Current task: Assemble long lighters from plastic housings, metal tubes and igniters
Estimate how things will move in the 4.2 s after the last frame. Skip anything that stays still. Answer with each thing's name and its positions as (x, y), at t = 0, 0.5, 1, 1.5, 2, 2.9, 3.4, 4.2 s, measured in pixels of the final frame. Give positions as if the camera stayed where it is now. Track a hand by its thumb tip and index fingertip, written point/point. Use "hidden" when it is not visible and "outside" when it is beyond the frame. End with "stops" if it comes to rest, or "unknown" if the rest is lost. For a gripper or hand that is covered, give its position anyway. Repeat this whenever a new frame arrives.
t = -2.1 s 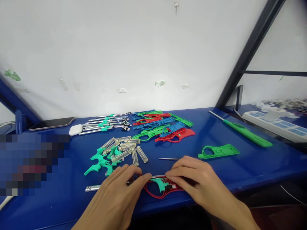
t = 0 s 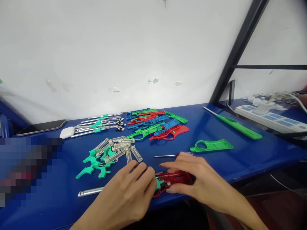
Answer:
red lighter body with metal tube: (161, 183) (159, 183) (152, 186) stops
clear plastic gas tank: (137, 154) (137, 154) (137, 154) (134, 151) (140, 150) (133, 141) (129, 139) (129, 136)
left hand: (154, 180)/(151, 184) (138, 182)/(149, 183) (109, 160)/(117, 161) (110, 151)/(112, 157) (111, 158)/(117, 165) (118, 143)/(120, 148) (114, 132)/(118, 129) (115, 133)/(117, 133)
right hand: (166, 193)/(159, 167) (166, 192)/(160, 172) (172, 166)/(165, 169) (136, 155)/(143, 154) (143, 153)/(148, 154) (136, 144)/(141, 145) (130, 143)/(136, 143) (131, 140)/(127, 135)

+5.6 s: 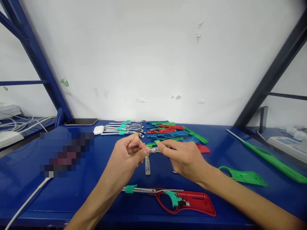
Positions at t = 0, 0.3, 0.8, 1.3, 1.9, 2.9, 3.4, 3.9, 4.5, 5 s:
red lighter body with metal tube: (172, 199) (172, 199) (177, 198) stops
clear plastic gas tank: (155, 149) (157, 148) (205, 190) (197, 192) (196, 191) (193, 191) (193, 191) (192, 193) stops
left hand: (153, 148)/(134, 153) (155, 145)/(138, 149) (176, 186)/(180, 194) (175, 186)/(179, 199) (177, 186)/(180, 199) (175, 184)/(180, 198) (175, 185)/(180, 198) (172, 183)/(181, 189) (167, 200)/(175, 192) (166, 200)/(174, 186)
right hand: (169, 149)/(155, 149) (168, 145)/(157, 147) (210, 184)/(201, 187) (200, 187)/(192, 191) (200, 188)/(191, 190) (198, 192)/(188, 188) (198, 194)/(187, 188) (196, 190)/(185, 188) (197, 190)/(190, 194) (197, 191)/(189, 196)

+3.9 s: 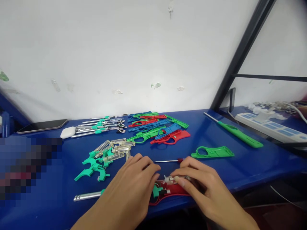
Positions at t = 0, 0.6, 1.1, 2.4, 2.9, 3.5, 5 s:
left hand: (153, 175)/(162, 179) (149, 194)/(157, 183) (148, 193)/(155, 178) (149, 195)/(157, 191) (149, 194)/(158, 184) (156, 202)/(165, 186) (144, 197)/(162, 185)
right hand: (177, 177)/(167, 177) (177, 176)/(172, 181) (177, 177)/(171, 183) (177, 180)/(167, 180) (179, 182)/(166, 185) (179, 182)/(165, 183) (204, 153)/(198, 146)

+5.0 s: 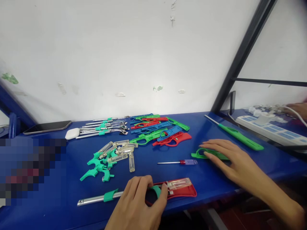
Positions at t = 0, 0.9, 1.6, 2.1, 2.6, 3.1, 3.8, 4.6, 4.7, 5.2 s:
red lighter body with metal tube: (159, 191) (159, 192) (159, 191) (159, 192) (159, 192) (156, 198) (155, 196) (156, 196) (156, 195) (157, 184)
red housing cover half: (176, 139) (170, 143) (175, 144) (182, 145) (182, 141) (171, 182) (163, 193) (165, 194) (165, 193) (167, 186)
left hand: (147, 197)/(164, 186) (148, 196)/(165, 186) (147, 198)/(165, 187) (157, 197)/(165, 184) (154, 198)/(157, 179) (134, 188)/(144, 168) (128, 188)/(143, 189) (124, 193)/(144, 188) (124, 193)/(144, 185) (115, 177)/(130, 163)
right hand: (206, 155)/(199, 148) (175, 140)/(173, 142) (174, 137)/(174, 136) (182, 152)/(178, 142) (182, 144)/(181, 140) (182, 191)/(176, 174) (168, 202)/(164, 184) (167, 201)/(166, 189) (166, 201)/(165, 186) (165, 192)/(164, 191)

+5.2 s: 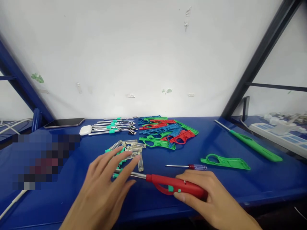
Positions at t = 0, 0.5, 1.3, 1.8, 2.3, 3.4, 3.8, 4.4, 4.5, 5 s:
red lighter body with metal tube: (166, 185) (165, 190) (167, 202) (162, 192) (174, 182) (175, 188) (159, 193) (156, 188) stops
red housing cover half: (177, 188) (178, 194) (181, 206) (178, 197) (190, 194) (191, 200) hidden hidden hidden hidden
small screwdriver with purple and red handle: (188, 167) (188, 167) (188, 167) (188, 167) (188, 167) (188, 167) (185, 166) (194, 163) (196, 163) (191, 166)
left hand: (127, 174)/(140, 162) (148, 186)/(151, 180) (131, 199)/(154, 191) (125, 189)/(143, 185) (134, 183)/(154, 175) (139, 192)/(161, 186) (134, 191)/(149, 187) (141, 195)/(154, 178) (147, 196)/(159, 180) (111, 172)/(121, 172)
right hand: (174, 194)/(173, 193) (178, 202)/(175, 188) (174, 210)/(175, 211) (195, 220)/(169, 178) (192, 207)/(177, 174) (201, 219)/(193, 202) (192, 183)/(186, 171) (198, 167)/(197, 162) (200, 167)/(200, 162) (194, 171)/(193, 166)

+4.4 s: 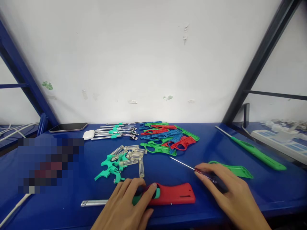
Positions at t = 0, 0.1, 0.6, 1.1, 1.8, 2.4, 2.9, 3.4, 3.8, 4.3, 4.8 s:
small screwdriver with purple and red handle: (195, 170) (197, 170) (193, 173) (192, 173) (193, 173) (193, 173) (195, 172) (207, 182) (207, 179) (205, 179) (203, 178)
tiny metal screw: hidden hidden hidden hidden hidden hidden hidden (168, 166) (174, 162) (172, 162) (172, 163)
left hand: (142, 202)/(155, 184) (148, 203)/(160, 187) (113, 177)/(122, 178) (112, 172)/(119, 170) (116, 167)/(124, 165) (119, 160)/(123, 166) (142, 153)/(138, 163) (168, 155)/(168, 156) (175, 158)/(174, 161) stops
right hand: (199, 174)/(198, 169) (201, 174)/(201, 169) (195, 178)/(194, 173) (197, 179)/(195, 174) (197, 178)/(194, 173) (196, 177)/(193, 175) (199, 176)/(195, 173) (211, 187)/(205, 180) (209, 182)/(204, 175) (207, 184)/(203, 177) (204, 184)/(199, 177)

